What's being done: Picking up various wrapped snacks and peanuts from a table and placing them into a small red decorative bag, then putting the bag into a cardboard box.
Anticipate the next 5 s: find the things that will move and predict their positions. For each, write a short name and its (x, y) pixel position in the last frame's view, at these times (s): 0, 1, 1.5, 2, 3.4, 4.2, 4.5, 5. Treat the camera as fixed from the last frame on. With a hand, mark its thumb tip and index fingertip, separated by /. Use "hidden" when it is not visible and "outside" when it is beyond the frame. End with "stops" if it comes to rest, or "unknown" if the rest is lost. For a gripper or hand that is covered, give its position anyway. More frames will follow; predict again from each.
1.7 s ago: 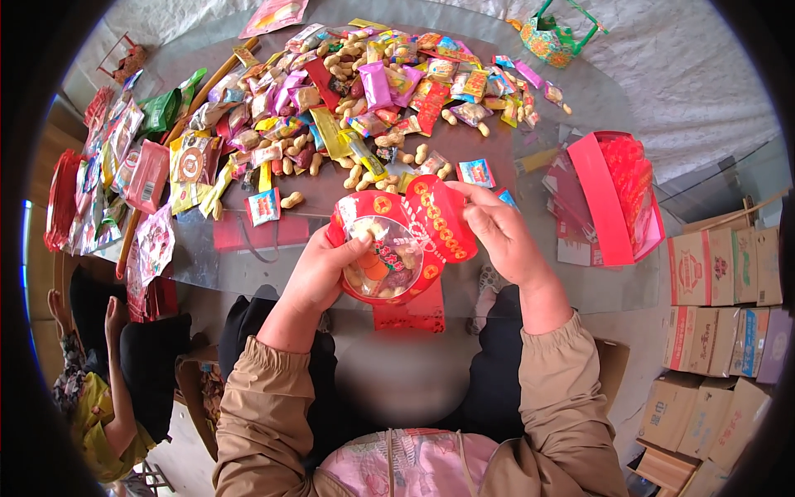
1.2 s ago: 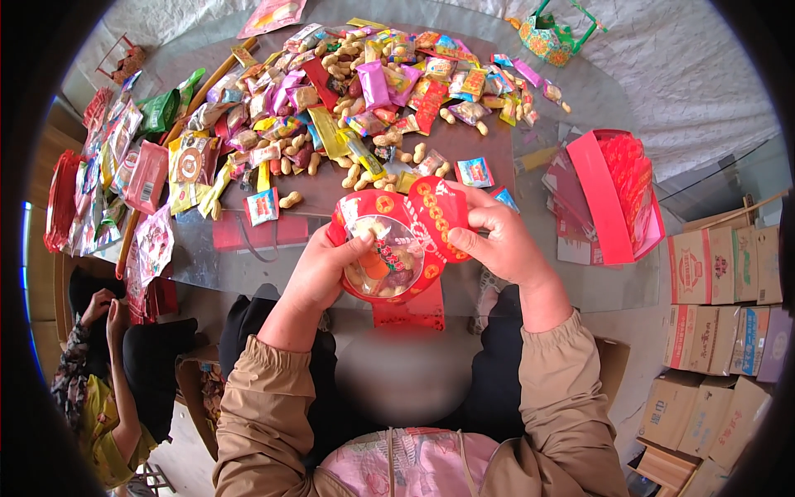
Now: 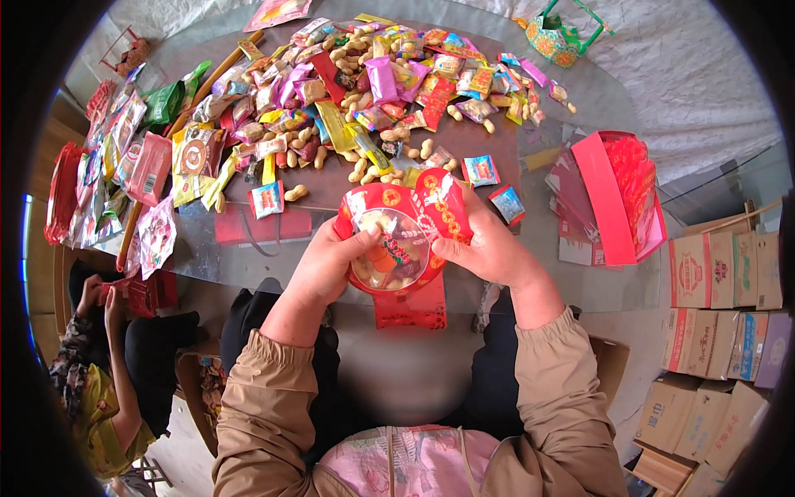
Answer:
red decorative bag with clear window: (400, 239) (398, 238) (399, 239) (421, 286) (429, 226) (425, 228) (425, 223) (424, 232)
slim yellow snack packet: (373, 152) (373, 152) (373, 152) (373, 152) (426, 225) (411, 226) (402, 210) (391, 222)
left hand: (377, 226)/(387, 215) (383, 231)/(390, 223) (380, 229)/(387, 222) (393, 278)/(409, 255) (403, 220)/(410, 214) (411, 220)/(412, 206) (409, 219)/(410, 204) (416, 229)/(414, 208)
right hand: (431, 244)/(431, 186) (426, 247)/(426, 195) (433, 236)/(431, 210) (393, 217)/(382, 183) (492, 197)/(486, 188) (490, 207)/(476, 199) (500, 197)/(489, 199) (481, 206)/(465, 213)

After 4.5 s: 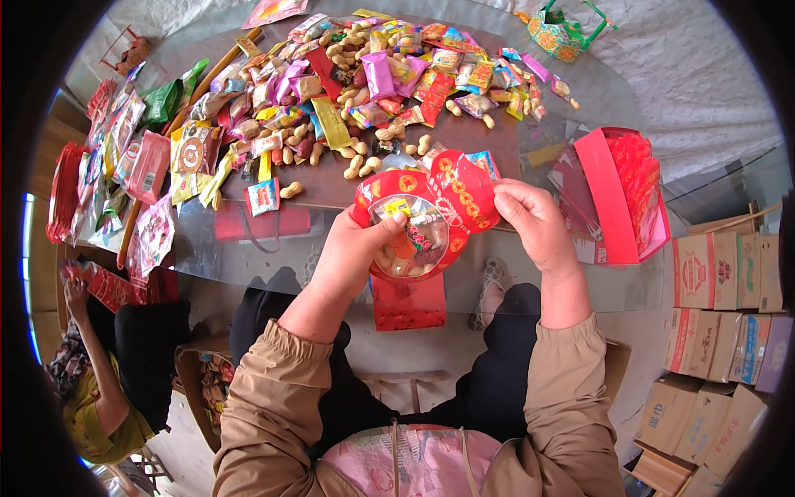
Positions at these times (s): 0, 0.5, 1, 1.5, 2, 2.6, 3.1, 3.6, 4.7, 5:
red decorative bag with clear window: (420, 221) (418, 230) (439, 288) (431, 309) (417, 270) (409, 219) (414, 223) stops
slim yellow snack packet: (397, 207) (386, 219) (400, 265) (394, 283) (367, 259) (367, 215) (376, 213) (375, 217) (379, 216) (375, 210)
gold wrapped snack bar: (428, 180) (428, 180) (428, 180) (425, 190) (421, 194) (505, 160) (506, 191) hidden hidden hidden
left hand: (404, 216)/(405, 202) (411, 227)/(409, 206) (417, 286)/(427, 261) (410, 309)/(423, 283) (397, 275)/(404, 220) (388, 214)/(390, 195) (395, 216)/(394, 198) (397, 217)/(396, 199) (390, 214)/(398, 205) (386, 209)/(394, 200)
right hand: (497, 194)/(486, 196) (476, 204)/(460, 211) (526, 171)/(509, 181) (449, 208)/(444, 186) (445, 205)/(444, 197) (529, 170)/(521, 162) (514, 189)/(509, 174) (485, 197)/(478, 191) (476, 219)/(454, 205) (477, 200)/(468, 204)

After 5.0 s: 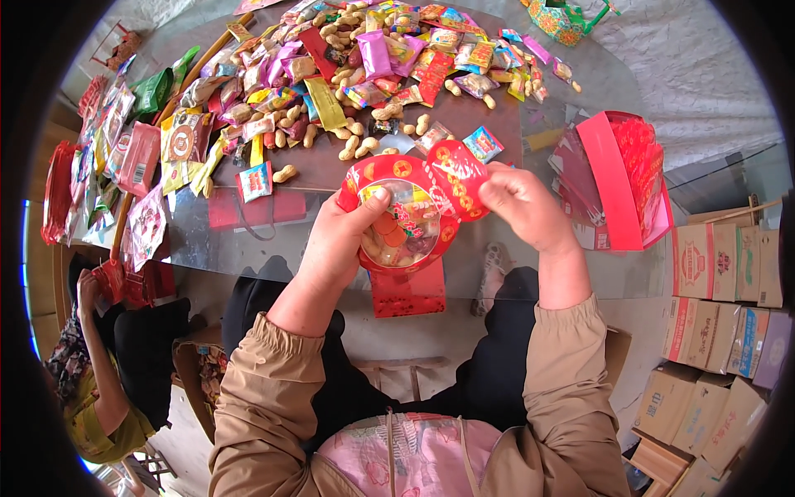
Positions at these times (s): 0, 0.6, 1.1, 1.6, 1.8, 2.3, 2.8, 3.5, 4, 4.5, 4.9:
red decorative bag with clear window: (410, 209) (410, 207) (409, 206) (410, 213) (413, 214) (432, 208) (467, 208) (501, 224) (632, 293) (589, 371) (531, 349)
slim yellow snack packet: (373, 193) (374, 190) (373, 191) (376, 199) (378, 200) (393, 196) hidden hidden hidden hidden hidden
left hand: (384, 191)/(392, 182) (383, 193)/(389, 183) (384, 191)/(389, 183) (394, 204)/(397, 184) (399, 208)/(399, 182) (415, 203)/(411, 177) (420, 183)/(436, 181) (458, 199)/(455, 212) (421, 191)/(414, 211) (426, 181)/(406, 206) (423, 183)/(401, 210)
right hand: (479, 181)/(469, 186) (461, 196)/(463, 184) (460, 194)/(461, 181) (447, 203)/(447, 184) (450, 198)/(458, 183) (473, 190)/(489, 169) (505, 176)/(499, 175) (543, 222)/(554, 204) (667, 301)/(666, 287) (601, 373)/(600, 373) (539, 353)/(541, 352)

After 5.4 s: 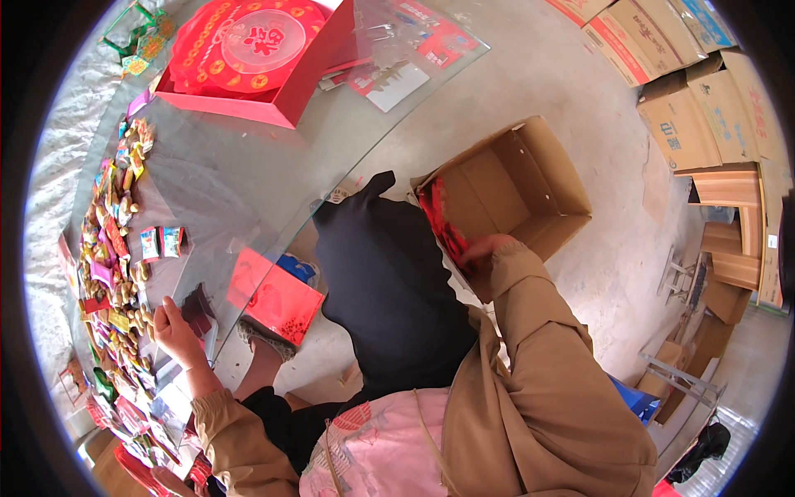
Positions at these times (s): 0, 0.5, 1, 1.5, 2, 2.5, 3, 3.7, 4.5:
red decorative bag with clear window: (252, 45) (252, 45) (252, 45) (252, 45) (252, 45) (252, 45) (252, 45) (252, 45) outside
blue and white candy packet with red edges: (150, 242) (150, 242) (150, 242) (150, 242) (150, 242) (147, 243) (134, 242) stops
left hand: (163, 297)/(176, 320) (165, 296)/(179, 318) (163, 297)/(177, 316) (176, 292)/(184, 311) (183, 287)/(187, 303) (186, 287)/(187, 304) stops
right hand: (460, 264)/(458, 257) (467, 238)/(469, 238) (468, 256)/(470, 257) (478, 191)/(486, 194) (252, 208)/(250, 203) (192, 277)/(159, 257) (156, 274)/(136, 250) (145, 266)/(124, 254) (164, 28)/(153, 4)

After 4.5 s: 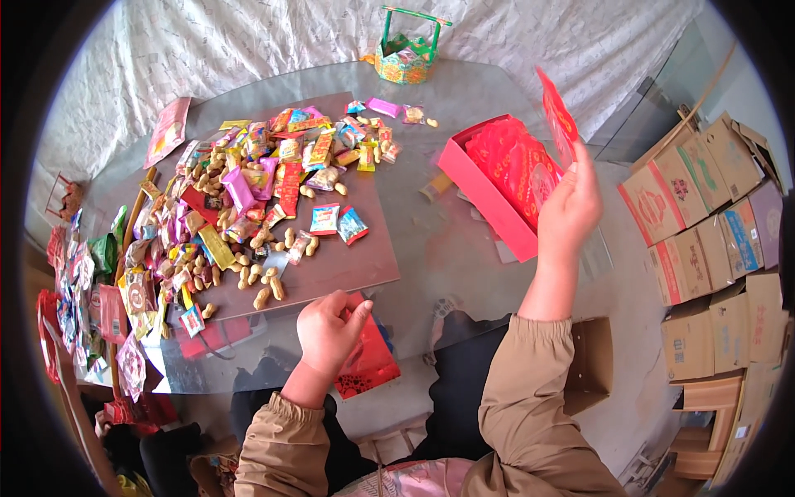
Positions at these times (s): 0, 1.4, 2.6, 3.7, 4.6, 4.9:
red decorative bag with clear window: (559, 122) (330, 325) (302, 342) (264, 268) (297, 295) (302, 371)
left hand: (369, 305)/(349, 312) (296, 295)/(296, 301) (278, 325)/(260, 320) (235, 304)/(232, 295) (243, 322)/(249, 322) (247, 350)/(298, 325)
right hand: (570, 165)/(576, 140) (318, 298)/(300, 273) (297, 318)/(308, 307) (317, 276)/(303, 245) (343, 271)/(330, 252) (328, 361)/(310, 343)

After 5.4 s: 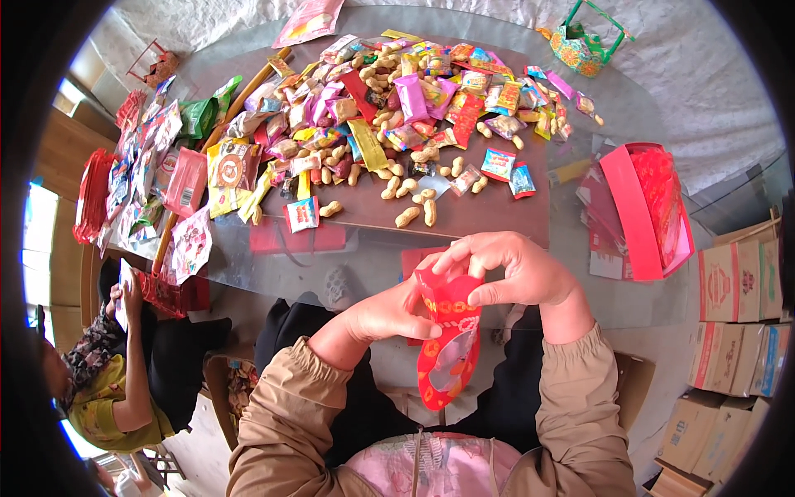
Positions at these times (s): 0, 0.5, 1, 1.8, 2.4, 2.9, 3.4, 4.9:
red decorative bag with clear window: (448, 335) (436, 326) (434, 348) (423, 321) (435, 320) (433, 305) (427, 302) (417, 238)
handful of peanuts: (417, 215) (417, 215) (417, 215) (469, 207) (469, 261) (418, 329) (413, 329) (428, 287)
small clear-wrapped brown snack: (465, 181) (465, 181) (465, 181) (465, 181) (465, 181) (465, 181) (463, 196) (426, 240)
left hand: (443, 331)/(462, 258) (423, 310)/(456, 258) (435, 349)/(470, 288) (415, 314)/(450, 255) (432, 323)/(464, 261) (425, 297)/(460, 248) (420, 291)/(453, 247) (368, 204)/(431, 171)
right hand: (472, 308)/(484, 292) (454, 284)/(468, 271) (445, 233)/(435, 209) (458, 215)/(453, 199) (455, 238)/(452, 239) (475, 200)/(472, 167) (461, 204)/(463, 184) (478, 206)/(472, 194)

